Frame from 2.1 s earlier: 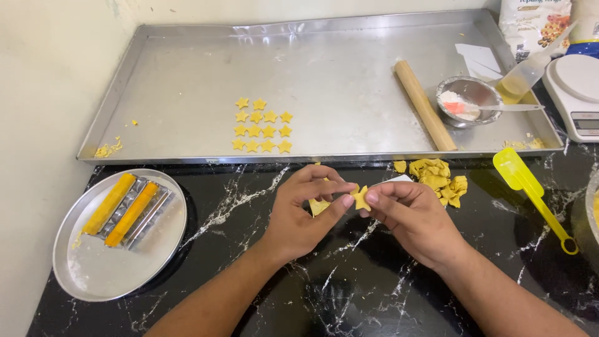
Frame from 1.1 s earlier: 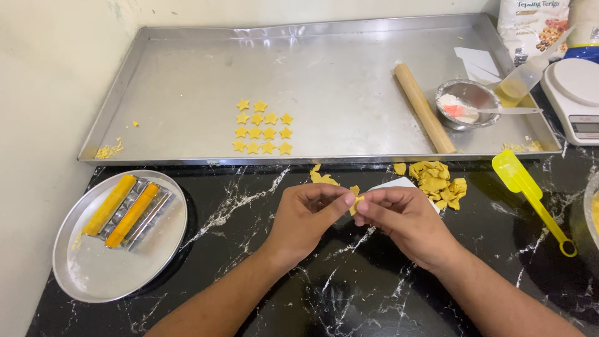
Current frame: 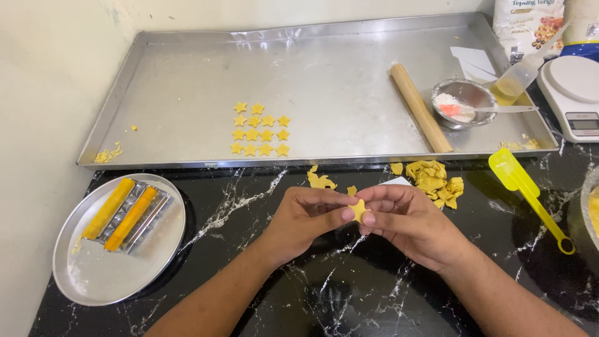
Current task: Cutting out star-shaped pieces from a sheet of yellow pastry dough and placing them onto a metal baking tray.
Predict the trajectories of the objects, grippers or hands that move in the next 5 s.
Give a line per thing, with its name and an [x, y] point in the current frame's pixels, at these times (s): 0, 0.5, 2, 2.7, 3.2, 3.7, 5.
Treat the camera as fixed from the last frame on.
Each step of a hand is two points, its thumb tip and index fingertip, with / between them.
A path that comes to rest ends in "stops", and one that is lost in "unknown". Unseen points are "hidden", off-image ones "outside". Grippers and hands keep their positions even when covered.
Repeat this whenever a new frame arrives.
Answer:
white plastic dough scraper: [397, 183] [397, 183] [397, 183] [397, 183] [394, 204] [389, 207] [382, 197]
left hand: [347, 216]/[356, 203] [347, 210]/[356, 192] [350, 218]/[359, 208] [348, 209]/[353, 207] [353, 222]/[344, 202] [358, 233]/[352, 214] [358, 228]/[346, 215]
right hand: [373, 216]/[357, 200] [369, 211]/[361, 199] [371, 212]/[362, 179] [375, 203]/[361, 193] [392, 223]/[404, 172] [392, 216]/[399, 196] [402, 210]/[404, 202]

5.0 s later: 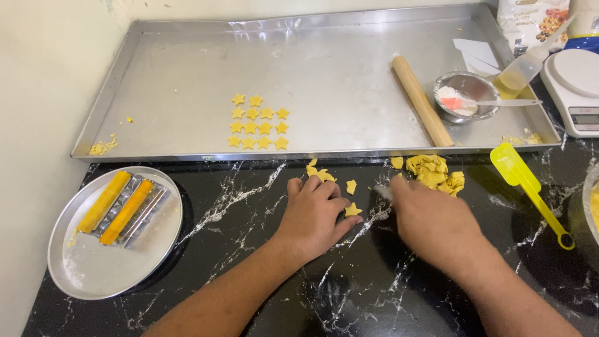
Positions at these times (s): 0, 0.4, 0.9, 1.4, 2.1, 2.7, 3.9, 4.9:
yellow dough star: [353, 211] [351, 210] [350, 215] [325, 186] [329, 182] [358, 208] [303, 155] [278, 102]
white plastic dough scraper: [384, 192] [388, 173] [362, 245] [332, 262] [379, 181] [392, 210] hidden [443, 209]
left hand: [357, 224]/[345, 211] [356, 224]/[340, 212] [348, 225]/[352, 206] [330, 191]/[323, 186] [329, 189]/[331, 180] [354, 205]/[357, 198] [305, 160]/[310, 148] [275, 98]/[281, 96]
right hand: [401, 206]/[402, 197] [400, 192]/[405, 187] [371, 262]/[378, 251] [349, 296]/[348, 277] [396, 196]/[403, 194] [383, 203]/[400, 192] [367, 194]/[368, 165] [360, 207]/[360, 179]

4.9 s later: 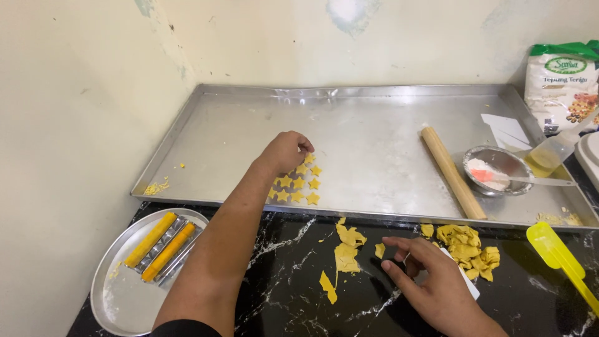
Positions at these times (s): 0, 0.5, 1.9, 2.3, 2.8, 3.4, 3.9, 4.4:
yellow dough star: [346, 258] [346, 258] [358, 246] [354, 254] [355, 264] stops
white plastic dough scraper: [462, 278] [462, 278] [420, 280] [422, 265] [384, 272] [375, 274] stops
left hand: [305, 154]/[311, 151] [304, 160]/[308, 153] [359, 255]/[349, 229] [358, 267]/[348, 247] [353, 258]/[353, 248] stops
right hand: [383, 268]/[383, 238] [386, 262]/[389, 235] [407, 284]/[422, 240] [421, 286]/[428, 240] [384, 270]/[396, 268] [382, 273]/[389, 271] stops

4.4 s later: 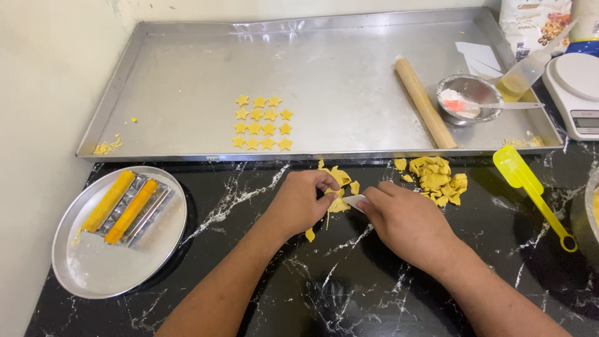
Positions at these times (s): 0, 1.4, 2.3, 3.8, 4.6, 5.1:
yellow dough star: [337, 202] [360, 186] [358, 187] [359, 201] [358, 185] [351, 181]
white plastic dough scraper: [356, 201] [415, 169] stops
left hand: [336, 197]/[335, 188] [345, 196]/[342, 189] [347, 189]/[343, 183] [353, 184]/[360, 184] [354, 195]/[347, 175] [356, 197]/[341, 174]
right hand: [363, 207]/[373, 206] [368, 196]/[366, 188] [365, 197]/[368, 178] [365, 202]/[370, 164] [372, 194]/[376, 167] [372, 191]/[371, 179]

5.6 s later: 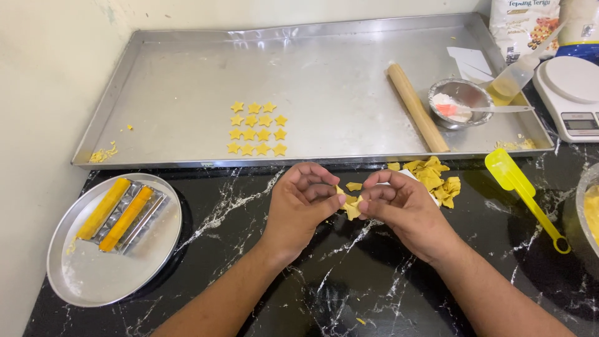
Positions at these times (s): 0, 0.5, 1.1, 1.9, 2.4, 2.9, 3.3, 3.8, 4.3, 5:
yellow dough star: [341, 193] [351, 199] [354, 193] [357, 199] [284, 116] [286, 108] [285, 106] [285, 108] [285, 115] [285, 115]
white plastic dough scraper: [412, 182] [412, 182] [412, 182] [412, 182] [412, 182] [412, 182] [412, 182] [412, 182] [396, 199] [403, 224]
left hand: [340, 199]/[329, 179] [352, 210]/[346, 192] [349, 195]/[350, 195] [351, 199]/[353, 190] [288, 116]/[289, 109] [286, 106]/[286, 102] [283, 106]/[284, 101] [279, 105]/[281, 104] [287, 109]/[286, 100] [283, 184]/[290, 176]
right hand: [367, 206]/[365, 188] [374, 193]/[375, 184] [374, 194]/[365, 183] [360, 206]/[383, 163] [362, 198]/[370, 168] [360, 204]/[364, 179] [358, 207]/[361, 181] [357, 208]/[359, 183] [387, 185]/[386, 169] [391, 218]/[401, 172]

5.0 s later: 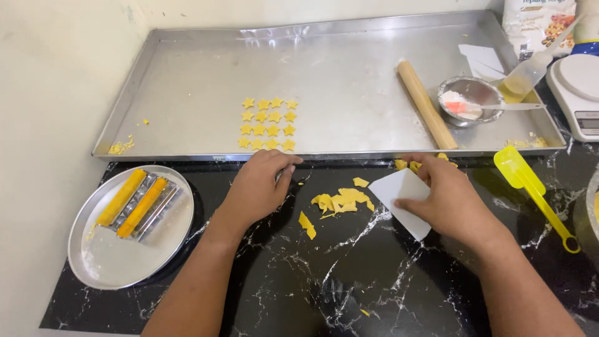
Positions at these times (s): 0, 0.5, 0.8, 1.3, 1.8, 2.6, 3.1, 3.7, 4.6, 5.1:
white plastic dough scraper: [402, 200] [331, 245] [293, 240] [282, 208] [490, 210] [342, 186] [278, 252] [282, 231] [351, 206] [374, 196]
large pile of yellow dough scraps: [432, 162] [432, 162] [432, 162] [432, 162] [432, 162] [333, 202] [326, 199] [318, 187] [329, 192] [333, 190]
small bunch of yellow dough scraps: [342, 200] [342, 200] [360, 202] [373, 202] [352, 202] [311, 221] [304, 208] [300, 193] [318, 207] [319, 202]
left hand: [290, 171]/[297, 164] [286, 167]/[292, 160] [273, 165]/[280, 158] [259, 158]/[266, 145] [286, 203]/[282, 192] [303, 206]/[300, 195] [279, 179]/[287, 175] [275, 173]/[283, 167] [308, 169]/[312, 167] [308, 221]/[304, 192]
right hand: [396, 206]/[407, 161] [342, 237]/[350, 233] [297, 215]/[310, 218] [296, 190]/[308, 194] [502, 181]/[516, 183] [356, 175]/[366, 175] [297, 239]/[308, 234] [310, 222]/[311, 210] [374, 200]/[372, 187] [378, 176]/[394, 178]

